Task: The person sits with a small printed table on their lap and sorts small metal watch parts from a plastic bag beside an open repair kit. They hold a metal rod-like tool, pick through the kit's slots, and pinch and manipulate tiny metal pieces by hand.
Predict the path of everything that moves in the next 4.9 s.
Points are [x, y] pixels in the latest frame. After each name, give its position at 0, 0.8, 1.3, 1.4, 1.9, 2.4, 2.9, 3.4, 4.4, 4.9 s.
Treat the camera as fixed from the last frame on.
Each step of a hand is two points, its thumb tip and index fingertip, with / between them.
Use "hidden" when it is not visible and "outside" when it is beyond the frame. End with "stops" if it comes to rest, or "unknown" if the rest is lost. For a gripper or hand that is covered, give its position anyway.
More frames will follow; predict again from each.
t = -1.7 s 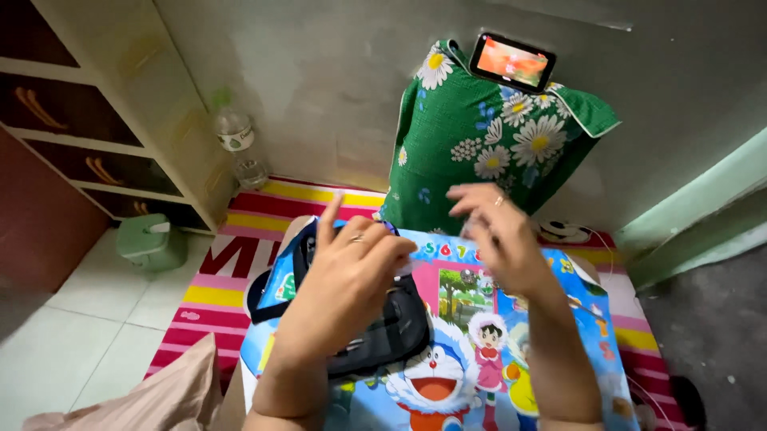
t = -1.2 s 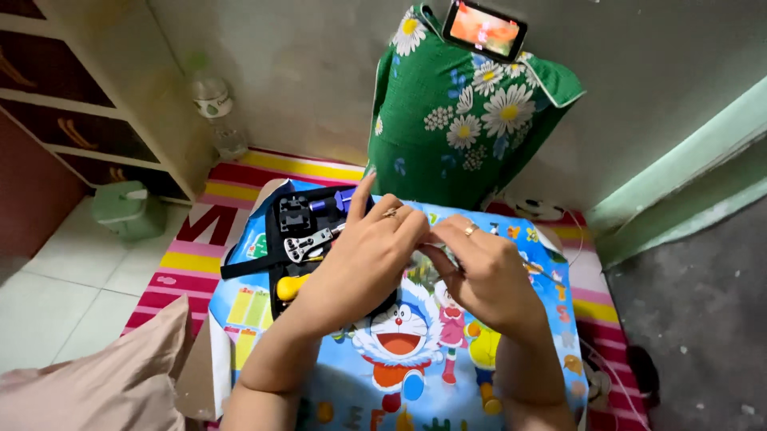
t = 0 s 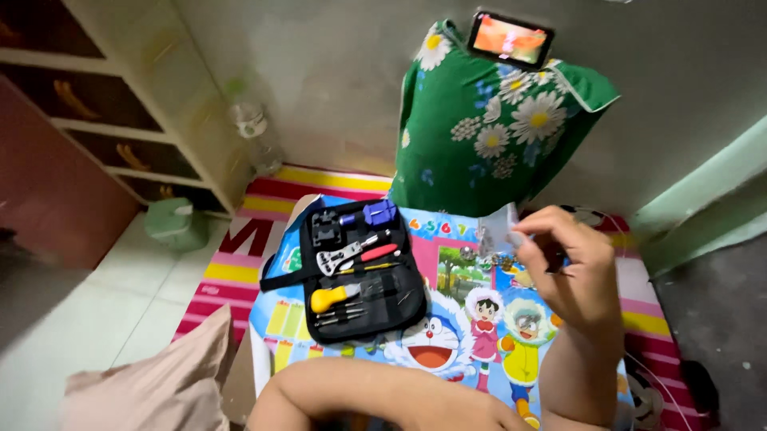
small clear plastic bag of metal watch parts: [496, 233] [496, 237] [500, 237] [501, 239] [489, 241] [474, 251] [466, 267] [464, 271] [467, 258] [465, 251]
thin metal rod tool with dark grip: [556, 266] [555, 264] [559, 264] [561, 267] [550, 269] [535, 275] [512, 278] [520, 276] hidden hidden
right hand: [519, 248]/[516, 242] [521, 246]/[519, 237] [528, 245]/[525, 237] [531, 246]/[529, 237] [520, 248]/[518, 240] [499, 253]/[495, 250] [474, 246]/[467, 254] [476, 257]/[466, 259] [496, 246]/[495, 252] [491, 228]/[483, 246]

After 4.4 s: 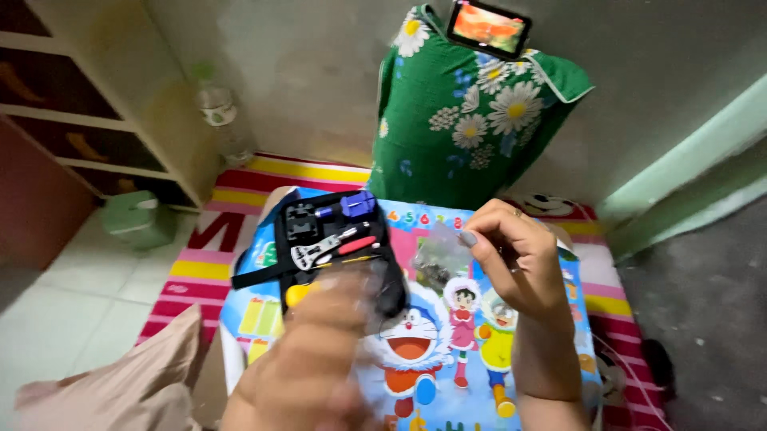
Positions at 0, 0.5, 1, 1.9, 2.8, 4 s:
small clear plastic bag of metal watch parts: [441, 254] [439, 247] [423, 253] stops
right hand: [469, 241]/[468, 247] [464, 224]/[456, 242] [446, 232]/[440, 245] [443, 220]/[435, 232] [437, 233]/[427, 233] [442, 235]/[435, 245]

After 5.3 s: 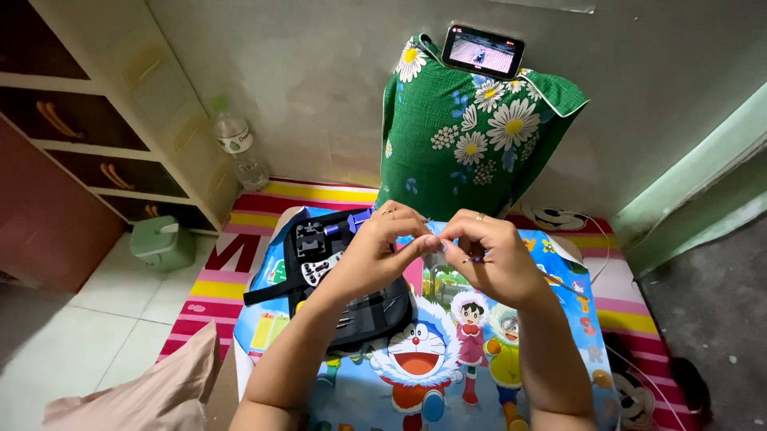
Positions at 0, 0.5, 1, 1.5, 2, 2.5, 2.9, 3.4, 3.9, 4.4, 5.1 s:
thin metal rod tool with dark grip: [476, 260] [482, 254] [481, 253] [475, 253] [476, 246] [474, 240] hidden hidden hidden hidden [474, 254]
left hand: [435, 240]/[430, 253] [432, 235]/[431, 247] [431, 235]/[429, 244] [430, 237]/[426, 250] [432, 239]/[424, 251] [430, 228]/[428, 252] [428, 226]/[425, 254] [428, 226]/[424, 256] [425, 225]/[421, 257] [427, 225]/[427, 257] [438, 240]/[427, 268]

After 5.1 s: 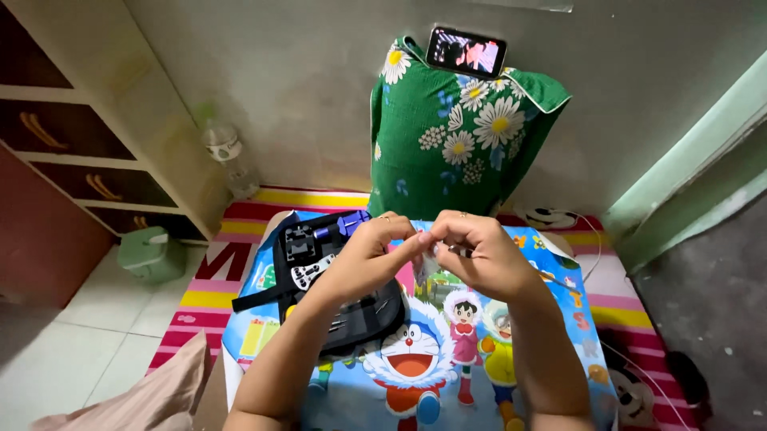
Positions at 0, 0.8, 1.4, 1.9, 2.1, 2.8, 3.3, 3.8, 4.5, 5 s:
thin metal rod tool with dark grip: [461, 250] [453, 258] [452, 255] [453, 258] [452, 259] [452, 262] [442, 255] stops
left hand: [425, 238]/[416, 267] [422, 245]/[412, 264] [419, 242]/[409, 251] [419, 248]/[413, 246] [417, 253]/[415, 247] [423, 244]/[422, 263] [414, 249]/[418, 255] [408, 246]/[416, 251] stops
right hand: [436, 249]/[426, 258] [430, 247]/[423, 259] [432, 237]/[421, 247] [430, 240]/[423, 252] [432, 242]/[421, 249] [432, 243]/[417, 251] [428, 235]/[419, 244] stops

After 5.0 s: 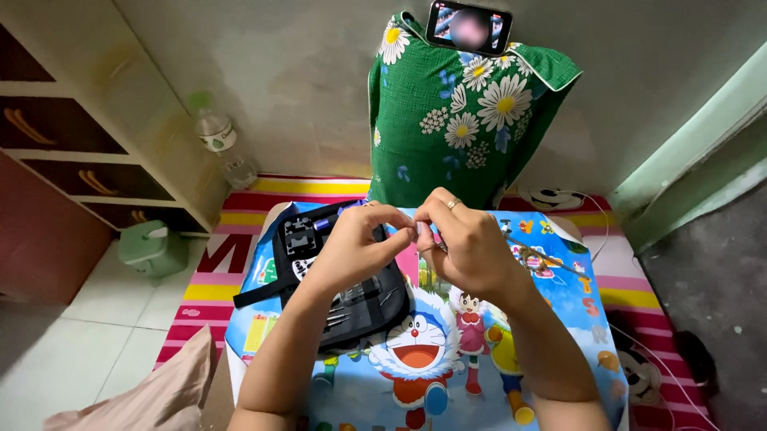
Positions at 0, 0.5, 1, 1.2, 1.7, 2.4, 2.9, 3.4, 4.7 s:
small clear plastic bag of metal watch parts: [422, 257] [420, 257] [420, 259] [419, 259] [418, 256] [416, 233] [419, 252] [424, 246] [427, 240]
thin metal rod tool with dark grip: [436, 244] [437, 245] [435, 246] [434, 247] [435, 245] [436, 245] [445, 246] [448, 249] [464, 232]
left hand: [406, 236]/[412, 237] [408, 237]/[410, 238] [409, 238]/[408, 239] [409, 239]/[408, 236] [410, 222]/[411, 236] [409, 221]/[409, 228] [417, 227]/[413, 231] [421, 228]/[411, 238] [419, 219]/[418, 239]
right hand: [425, 221]/[418, 230] [422, 226]/[418, 232] [422, 225]/[416, 232] [421, 225]/[416, 232] [422, 224]/[415, 229] [411, 232]/[414, 240] [410, 235]/[413, 236] [411, 249]/[414, 240] [436, 228]/[425, 233]

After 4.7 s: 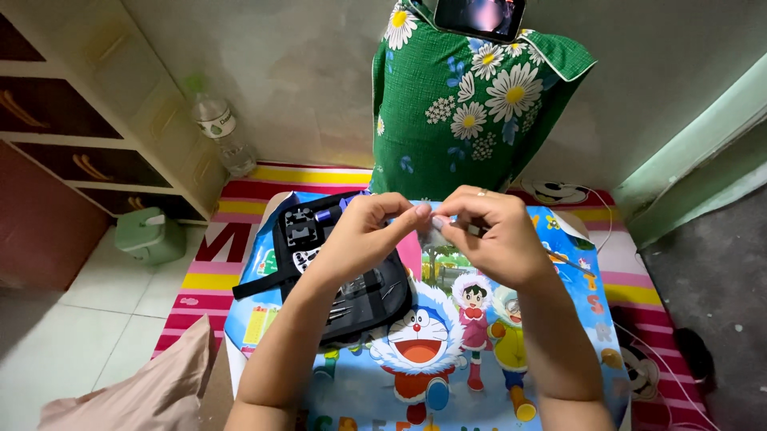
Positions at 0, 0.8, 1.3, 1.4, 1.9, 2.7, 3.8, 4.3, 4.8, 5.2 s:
thin metal rod tool with dark grip: [471, 225] [471, 225] [471, 232] [472, 232] [470, 230] [471, 229] [470, 240] [462, 239] [452, 233] [451, 233]
left hand: [426, 211]/[424, 232] [427, 212]/[429, 230] [434, 227]/[437, 248] [432, 222]/[436, 245] [431, 213]/[430, 237] [429, 215]/[429, 238] [418, 238]/[426, 241] [418, 233]/[426, 234] [422, 229]/[425, 231] [427, 215]/[422, 234]
right hand: [442, 221]/[431, 226] [449, 215]/[432, 225] [444, 217]/[427, 226] [445, 217]/[426, 224] [444, 222]/[425, 228] [440, 219]/[426, 223] [438, 236]/[427, 232] [439, 240]/[424, 230] [437, 221]/[425, 226] [434, 213]/[427, 224]

